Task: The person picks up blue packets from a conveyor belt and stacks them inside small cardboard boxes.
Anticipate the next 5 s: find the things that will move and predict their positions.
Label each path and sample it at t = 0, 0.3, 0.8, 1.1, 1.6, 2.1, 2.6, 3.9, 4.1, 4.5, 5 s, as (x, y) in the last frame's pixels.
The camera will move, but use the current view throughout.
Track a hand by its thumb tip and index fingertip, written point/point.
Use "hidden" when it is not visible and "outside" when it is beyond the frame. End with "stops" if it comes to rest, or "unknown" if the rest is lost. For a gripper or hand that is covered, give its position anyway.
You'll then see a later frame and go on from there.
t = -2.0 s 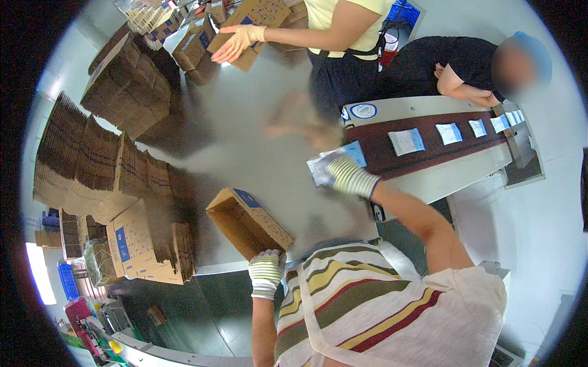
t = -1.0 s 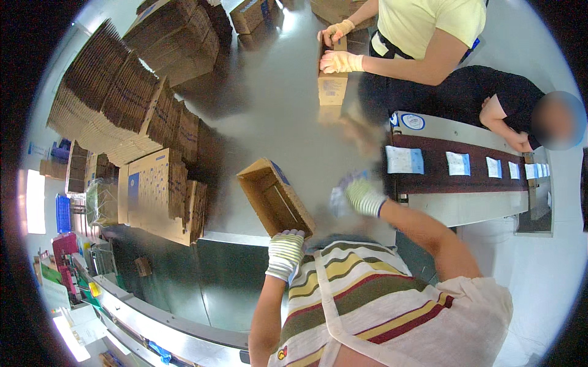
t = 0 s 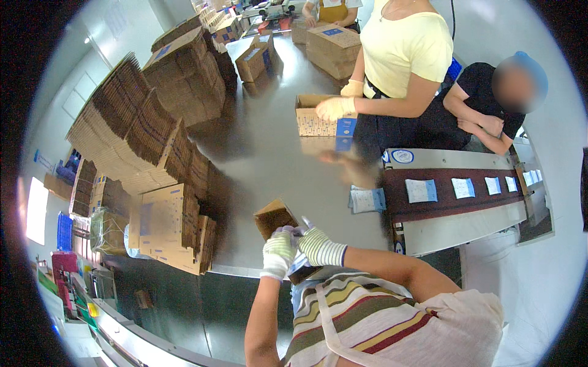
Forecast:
small cardboard box with blue label: (283, 233) (286, 235) (295, 235) (294, 236) (285, 244) (290, 242) (296, 242) (297, 243) (296, 244) stops
bunch of blue and white packets: (299, 257) (299, 270) (300, 271) (300, 272) (302, 272) (312, 271) hidden hidden hidden hidden hidden
bunch of blue and white packets: (367, 199) (367, 199) (367, 199) (367, 199) (369, 197) (342, 231) (290, 235) hidden hidden hidden hidden
bunch of blue and white packets: hidden hidden hidden hidden hidden hidden (365, 200) (365, 200) (365, 200) (368, 203) (345, 234)
left hand: (293, 234)/(291, 228) (304, 246)/(304, 241) (312, 262)/(305, 259) (307, 259)/(304, 257) (296, 243)/(295, 244) (311, 243)/(306, 246) (321, 260)/(316, 262) (307, 260)/(303, 245) stops
right hand: (306, 254)/(301, 243) (311, 271)/(296, 246) (330, 242)/(329, 216) (409, 187)/(409, 175) (380, 190)/(368, 180) (347, 237)/(342, 219) (298, 238)/(297, 222) (408, 196)/(407, 183) (425, 192)/(421, 181) (370, 205)/(369, 194) (353, 245)/(341, 238)

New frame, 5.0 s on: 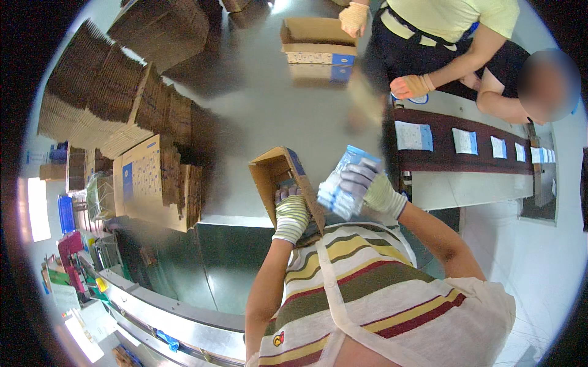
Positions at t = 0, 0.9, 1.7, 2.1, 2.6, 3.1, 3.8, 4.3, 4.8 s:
small cardboard box with blue label: (286, 193) (301, 191) (271, 182) (259, 136) outside stops
small cardboard box with blue label: (142, 176) (142, 176) (142, 176) (142, 176) (142, 176) (146, 181) (270, 193) (277, 186) (278, 183)
bunch of blue and white packets: hidden hidden (289, 201) (273, 161) hidden hidden hidden hidden hidden
bunch of blue and white packets: hidden hidden (280, 180) (271, 142) hidden hidden hidden hidden hidden
bunch of blue and white packets: (347, 182) (288, 172) (271, 159) (268, 124) hidden hidden hidden hidden hidden
left hand: (304, 202)/(299, 189) (320, 193)/(314, 179) (282, 215)/(277, 215) (254, 210)/(245, 199) (194, 184)/(186, 171) (174, 160)/(162, 148) (206, 215)/(198, 205) (242, 220)/(222, 192) (280, 184)/(272, 193)
right hand: (356, 194)/(342, 185) (305, 179)/(293, 153) (303, 210)/(296, 194) (280, 185)/(276, 180) (294, 108)/(291, 100) (336, 198)/(334, 186) (322, 165)/(311, 166) (316, 188)/(322, 154) (303, 192)/(303, 178)

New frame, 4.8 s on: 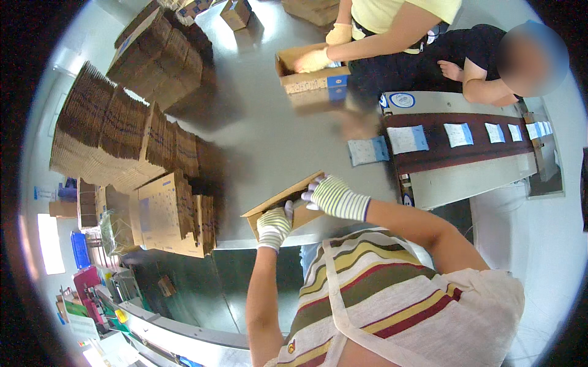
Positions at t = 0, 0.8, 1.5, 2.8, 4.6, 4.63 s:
small cardboard box with blue label: (287, 204) (297, 201) (294, 212) (277, 197) stops
left hand: (288, 204)/(283, 214) (303, 234)/(296, 221) (290, 262)/(287, 253) (301, 243)/(298, 240) (302, 240)/(296, 230) (301, 241)/(295, 231)
right hand: (310, 209)/(309, 196) (304, 216)/(304, 193) (305, 226)/(301, 221) (290, 244)/(283, 228) (278, 241)/(279, 229) (278, 239)/(279, 228)

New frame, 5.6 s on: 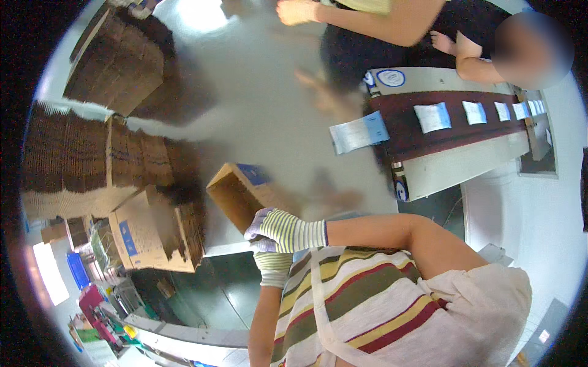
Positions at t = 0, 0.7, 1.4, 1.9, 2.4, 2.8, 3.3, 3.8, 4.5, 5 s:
small cardboard box with blue label: (250, 202) (251, 205) (250, 199) (256, 193) (262, 204) (265, 194) (267, 205) (263, 209) (266, 206) (276, 197)
bunch of blue and white packets: (356, 135) (356, 135) (347, 182) (275, 214) (290, 223) (291, 224) hidden hidden hidden hidden
bunch of blue and white packets: hidden hidden hidden (357, 140) (357, 140) (357, 140) (357, 140) (357, 140) (343, 184) (255, 230)
left hand: (290, 238)/(279, 229) (291, 237)/(284, 239) (294, 230)/(287, 232) (306, 231)/(296, 225) (271, 205)/(266, 199) (286, 209)/(286, 202) (298, 227)/(291, 220) (295, 229)/(290, 222) (294, 228)/(290, 221) (300, 208)/(294, 202)
right hand: (259, 245)/(255, 236) (421, 124)/(413, 112) (345, 183)/(338, 171) (280, 222)/(264, 200) (302, 223)/(284, 201) (304, 229)/(282, 205) (323, 198)/(320, 171) (427, 120)/(421, 111) (354, 182)/(345, 162) (276, 223)/(263, 202)

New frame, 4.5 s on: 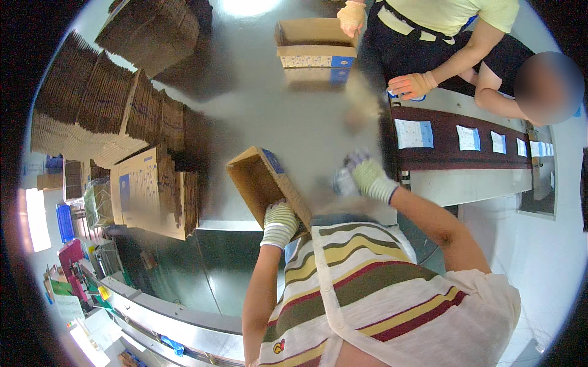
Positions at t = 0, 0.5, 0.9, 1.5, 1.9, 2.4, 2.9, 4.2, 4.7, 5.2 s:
small cardboard box with blue label: (268, 190) (279, 184) (279, 194) (276, 202) (277, 198) (279, 198) (280, 195) (281, 188) (282, 186) (290, 196)
bunch of blue and white packets: (347, 179) (261, 196) (286, 197) (286, 216) hidden hidden hidden hidden hidden hidden
bunch of blue and white packets: hidden (367, 138) (367, 138) (367, 138) (367, 138) (367, 138) (370, 140) (315, 198) (317, 218) (273, 180)
left hand: (292, 216)/(289, 209) (301, 198)/(296, 192) (285, 188)/(281, 185) (293, 194)/(288, 189) (295, 213)/(288, 195) (296, 210)/(290, 193) (293, 209)/(288, 193) (303, 190)/(299, 175) (315, 199)/(304, 178) (303, 190)/(297, 175)
right hand: (357, 183)/(351, 162) (277, 202)/(269, 181) (296, 197)/(285, 177) (332, 203)/(335, 187) (368, 170)/(373, 160) (408, 128)/(409, 118) (365, 141)/(363, 131) (322, 198)/(308, 198) (328, 220)/(315, 238) (281, 183)/(275, 158)

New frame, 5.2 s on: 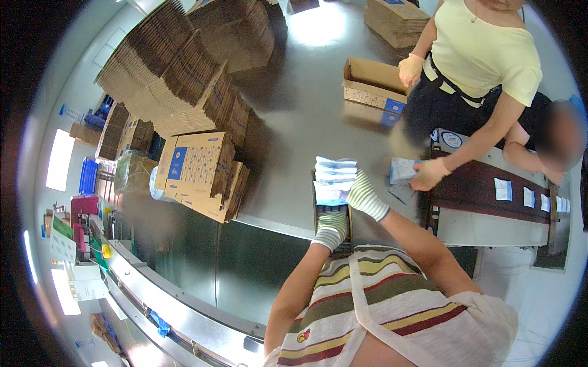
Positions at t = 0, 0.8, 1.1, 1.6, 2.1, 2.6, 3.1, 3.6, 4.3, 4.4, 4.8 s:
small cardboard box with blue label: (332, 211) (331, 209) (328, 210) (322, 189) (319, 53) (313, 16) stops
small cardboard box with blue label: (193, 165) (193, 165) (193, 165) (193, 165) (193, 165) (191, 172) (270, 191) (325, 217) (316, 205) (317, 201) (321, 195)
bunch of blue and white packets: hidden hidden (329, 202) (324, 192) (314, 52) hidden hidden hidden hidden hidden hidden
bunch of blue and white packets: (335, 181) (329, 189) (326, 185) (320, 169) (311, 40) hidden hidden hidden hidden hidden hidden
left hand: (346, 207)/(343, 193) (345, 228)/(343, 211) (334, 236)/(332, 216) (317, 227)/(314, 219) (279, 197)/(268, 182) (227, 157)/(222, 145) (250, 239)/(238, 221) (274, 214)/(262, 209) (286, 217)/(271, 196) (286, 210)/(272, 195) (321, 201)/(306, 215)
right hand: (336, 190)/(334, 169) (335, 202)/(331, 194) (327, 188)/(324, 181) (336, 230)/(330, 223) (304, 87)/(308, 67) (352, 217)/(352, 208) (363, 176)/(362, 164) (370, 191)/(363, 184) (347, 214)/(356, 199) (343, 212)/(356, 202) (339, 195)/(347, 190)

